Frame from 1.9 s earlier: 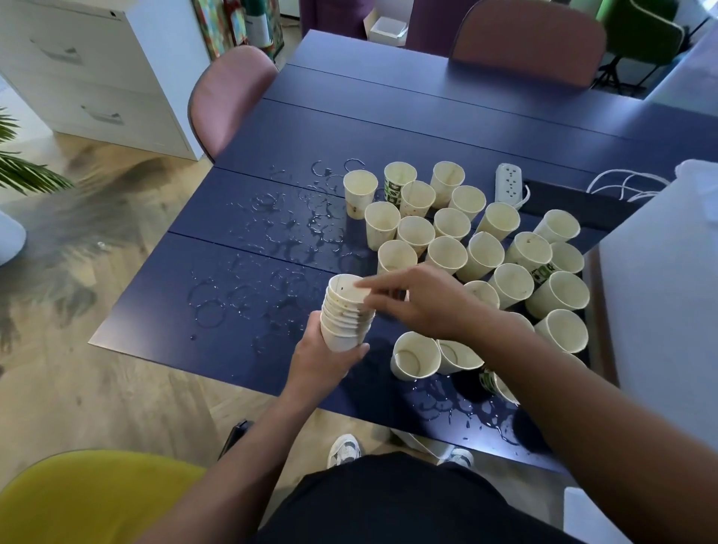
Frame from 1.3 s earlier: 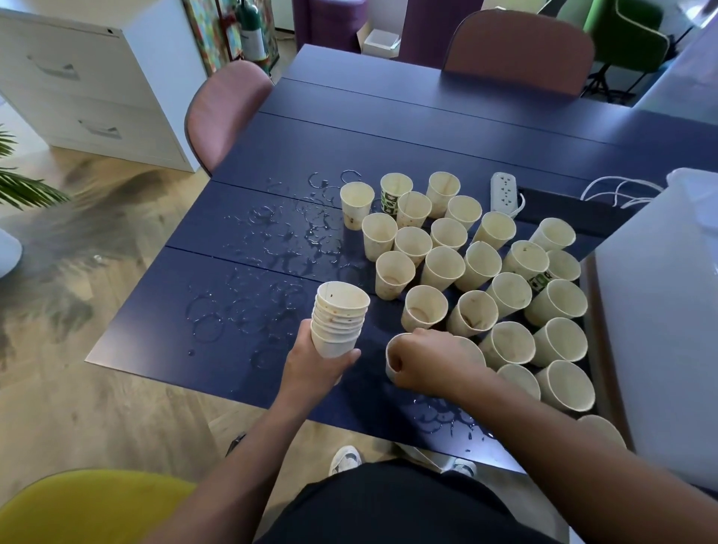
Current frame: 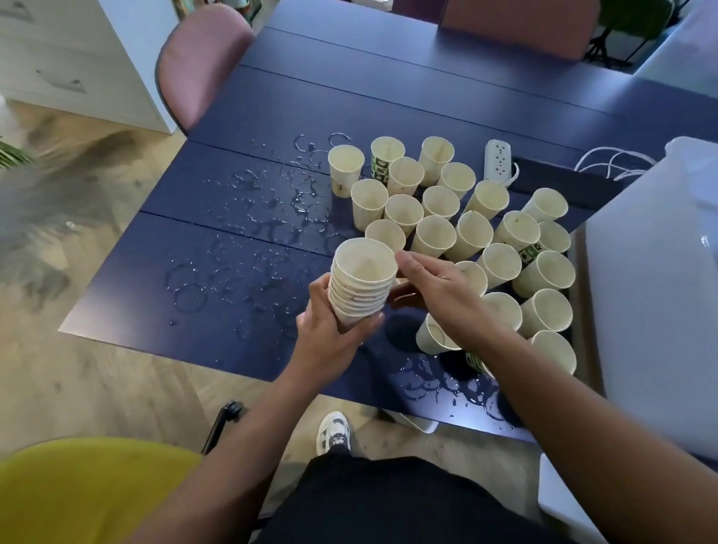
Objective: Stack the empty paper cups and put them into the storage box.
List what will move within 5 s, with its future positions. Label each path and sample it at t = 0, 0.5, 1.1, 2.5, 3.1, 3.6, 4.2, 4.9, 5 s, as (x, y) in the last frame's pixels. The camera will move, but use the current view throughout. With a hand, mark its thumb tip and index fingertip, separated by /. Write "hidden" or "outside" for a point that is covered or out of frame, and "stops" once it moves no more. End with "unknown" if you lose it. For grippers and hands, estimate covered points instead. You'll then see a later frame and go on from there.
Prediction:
stack of paper cups: (359, 289) (404, 398) (455, 502) (441, 426) hidden hidden hidden hidden hidden
white paper cup: (365, 265) (405, 378) (447, 492) hidden hidden hidden hidden hidden hidden
white paper cup: (435, 335) (435, 335) (435, 335) (435, 335) (435, 335) (435, 335) (446, 330) (379, 320) (375, 321)
left hand: (381, 313)/(341, 279) (409, 429)/(375, 381) (441, 526)/(428, 477) (417, 485)/(416, 474) (429, 504)/(443, 488) (446, 374)/(414, 325) (457, 356)/(438, 310) (399, 345)/(374, 308) (395, 347)/(373, 309)
right hand: (401, 253)/(377, 261) (447, 378)/(424, 374) (474, 503)/(462, 480) (452, 482)/(449, 463) (489, 506)/(471, 483) (469, 320)/(454, 304) (448, 280)/(429, 270) (414, 295)/(407, 282) (410, 293)/(403, 286)

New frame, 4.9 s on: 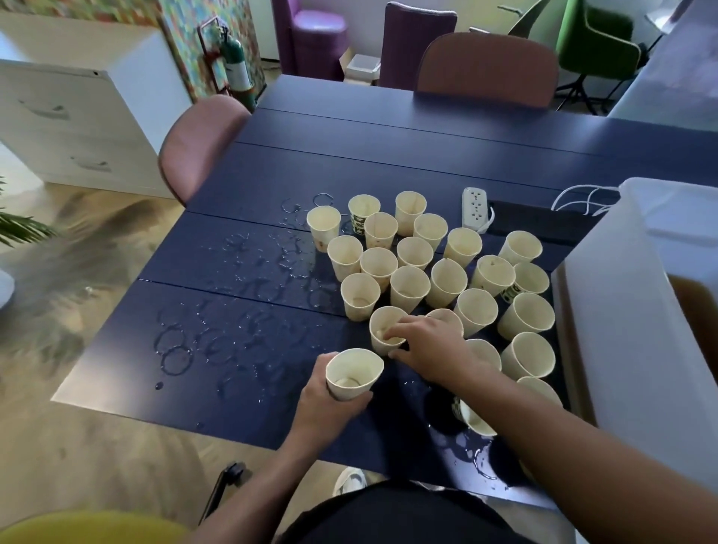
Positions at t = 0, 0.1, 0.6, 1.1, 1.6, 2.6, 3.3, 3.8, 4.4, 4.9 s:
white paper cup: (352, 375) (348, 376) (349, 371) (357, 376) (345, 371) (334, 371) (350, 345) (337, 342) (328, 342) (331, 340)
dotted paper cup: (388, 330) (389, 330) (378, 302) (356, 338) (349, 349) (338, 353) hidden hidden hidden hidden
dotted paper cup: (360, 296) (360, 296) (360, 296) (360, 296) (360, 296) (361, 297) (354, 312) (342, 314) (332, 314) (333, 308)
white paper cup: (346, 256) (346, 256) (346, 256) (346, 256) (346, 256) (346, 256) (346, 256) (346, 256) (338, 262) (329, 246)
left hand: (372, 400)/(347, 363) (370, 402)/(346, 363) (370, 392)/(346, 362) (379, 389)/(356, 358) (374, 385)/(349, 352) (356, 388)/(330, 360) (377, 356)/(354, 334) (363, 350)/(337, 331) (347, 352)/(324, 333) (356, 346)/(335, 326)
right hand: (387, 347)/(381, 333) (382, 345)/(377, 337) (393, 302)/(392, 293) (370, 331)/(366, 322) (360, 369)/(355, 364) (370, 306)/(366, 308) (364, 322)/(343, 309) (342, 258)/(339, 256) (350, 261)/(342, 264) (344, 245)/(330, 228)

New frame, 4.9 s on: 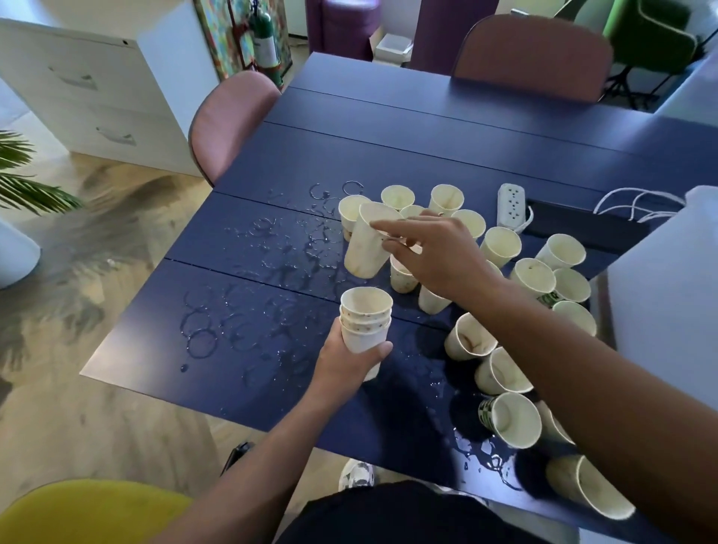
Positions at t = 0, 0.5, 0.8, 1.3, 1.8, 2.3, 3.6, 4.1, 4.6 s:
white paper cup: (363, 337) (369, 343) (365, 337) (360, 314) (353, 313) (346, 316) (390, 355) (434, 391) (468, 412)
white paper cup: (370, 240) (376, 283) (367, 302) (365, 281) (358, 282) (349, 283) hidden hidden hidden
stained white paper cup: (352, 214) (352, 214) (352, 214) (352, 214) (354, 215) (341, 212) (404, 318) (459, 360) (501, 386)
left hand: (390, 346)/(367, 322) (396, 353)/(374, 333) (395, 348)/(370, 326) (384, 323)/(362, 305) (377, 322)/(351, 306) (368, 325)/(346, 308) (412, 370)/(389, 339) (458, 413)/(438, 374) (487, 439)/(476, 394)
right hand: (388, 241)/(375, 221) (393, 280)/(375, 269) (383, 315)/(364, 309) (371, 230)/(378, 239) (370, 226)/(355, 219) (355, 205)/(346, 191) (465, 311)/(454, 301) (500, 415)/(515, 425) (576, 474)/(598, 473)

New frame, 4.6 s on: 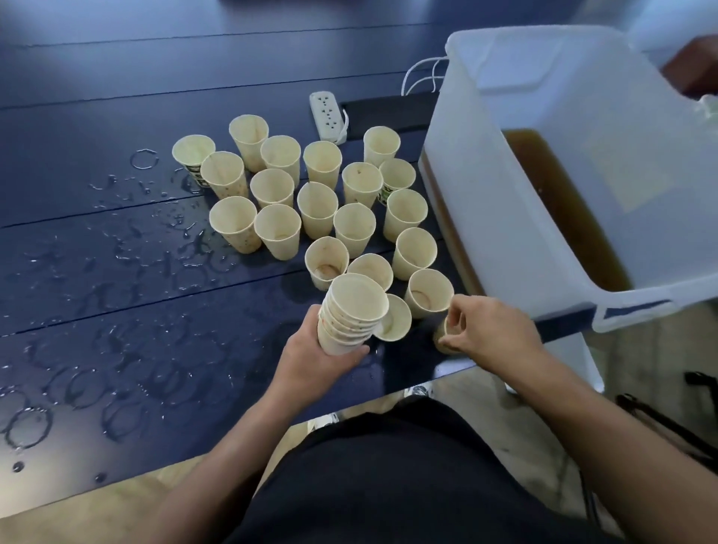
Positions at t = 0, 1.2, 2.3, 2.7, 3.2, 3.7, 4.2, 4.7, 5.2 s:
white paper cup: (340, 337) (332, 330) (313, 328) (313, 325) (315, 327) (308, 331) (303, 333) (311, 338) (347, 392)
cream paper cup: (449, 334) (350, 285) (328, 281) (326, 278) hidden hidden hidden hidden hidden
green patterned paper cup: (390, 319) (390, 319) (375, 322) (378, 238) (326, 277) (320, 280) (313, 282) hidden hidden
white paper cup: (370, 273) (370, 273) (370, 273) (370, 273) (370, 273) (368, 278) (372, 236) (322, 276) (365, 338)
left hand: (364, 351)/(342, 316) (359, 342)/(335, 309) (339, 340)/(316, 305) (338, 338)/(314, 307) (346, 336)/(320, 307) (333, 340)/(308, 310) (329, 344)/(304, 316) (339, 346)/(314, 320) (378, 399)/(335, 361)
right hand: (443, 336)/(456, 326) (356, 315)/(345, 304) (384, 333)/(373, 318) (396, 256)/(391, 236) (345, 299)/(324, 284) (359, 298)/(358, 286) (383, 243)/(375, 213) (345, 283)/(324, 263) (397, 326)/(371, 350)

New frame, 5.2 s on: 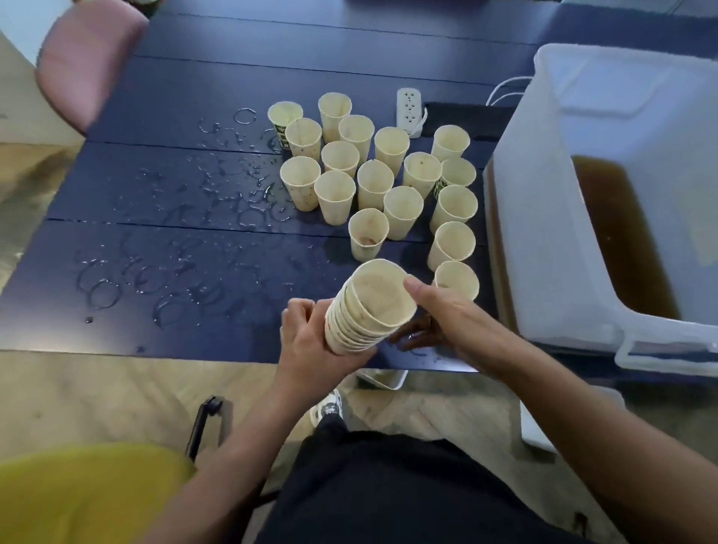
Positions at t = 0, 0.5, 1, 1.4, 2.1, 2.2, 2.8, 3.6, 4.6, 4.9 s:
white paper cup: (349, 331) (381, 445) (386, 433) (400, 410) (397, 387) (397, 387) (397, 387) hidden hidden hidden
white paper cup: (379, 296) (400, 437) (400, 459) (412, 424) (394, 389) (394, 389) (394, 389) hidden hidden hidden
stained paper cup: (368, 233) (368, 233) (368, 233) (368, 233) (368, 233) (368, 233) (368, 233) (372, 244) (316, 266) (316, 264)
left hand: (375, 352)/(347, 309) (393, 464)/(353, 432) (377, 464)/(374, 424) (385, 413)/(397, 415) (373, 430)/(375, 425) (374, 439)/(377, 434) (393, 442)/(402, 431) (376, 261)/(340, 225) (323, 266)/(294, 233) (320, 264)/(298, 236)
right hand: (406, 279)/(380, 302) (420, 436)/(400, 419) (410, 479)/(401, 437) (415, 443)/(411, 413) (412, 434)/(421, 412) (411, 443)/(415, 421) (440, 454)/(427, 436) (382, 224)/(372, 211) (332, 212)/(329, 188) (331, 206)/(333, 209)

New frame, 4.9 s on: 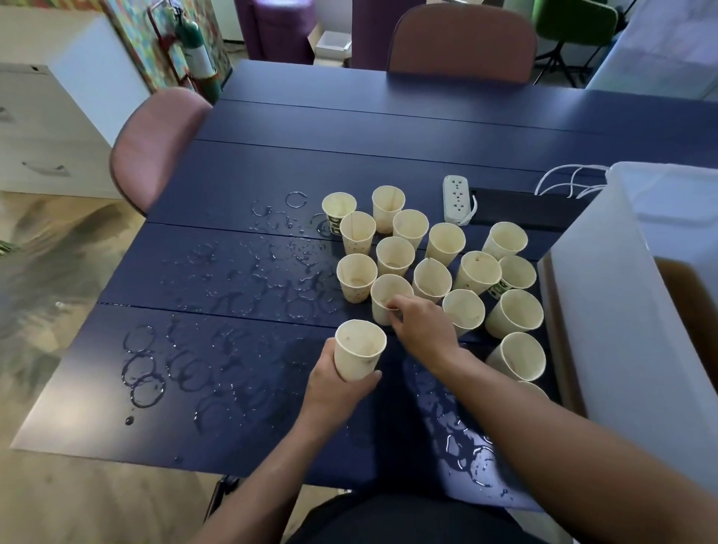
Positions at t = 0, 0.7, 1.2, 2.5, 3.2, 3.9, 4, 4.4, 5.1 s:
stained paper cup: (358, 350) (359, 340) (354, 345) (360, 328) (343, 304) (343, 318) (336, 316) (327, 303) (347, 323)
white paper cup: (389, 297) (376, 304) (352, 324) hidden hidden hidden hidden hidden hidden
dotted paper cup: (357, 277) (357, 277) (357, 277) (359, 292) (328, 270) (326, 286) (322, 284) hidden hidden
green patterned paper cup: (339, 211) (339, 211) (339, 211) (339, 211) (336, 211) (309, 192) (303, 193) (320, 250) (340, 289)
left hand: (377, 377)/(356, 347) (381, 359)/(360, 332) (369, 364)/(341, 338) (381, 341)/(359, 316) (345, 308)/(317, 295) (341, 324)/(315, 311) (338, 322)/(313, 310) (339, 306)/(312, 294) (352, 330)/(327, 315)
right hand: (388, 310)/(389, 310) (388, 317)/(373, 298) (359, 285)/(354, 274) (352, 302)/(341, 286) (331, 218)/(338, 214) (315, 194)/(315, 190) (311, 196)/(311, 191) (337, 248)/(321, 238) (367, 242)/(359, 241)

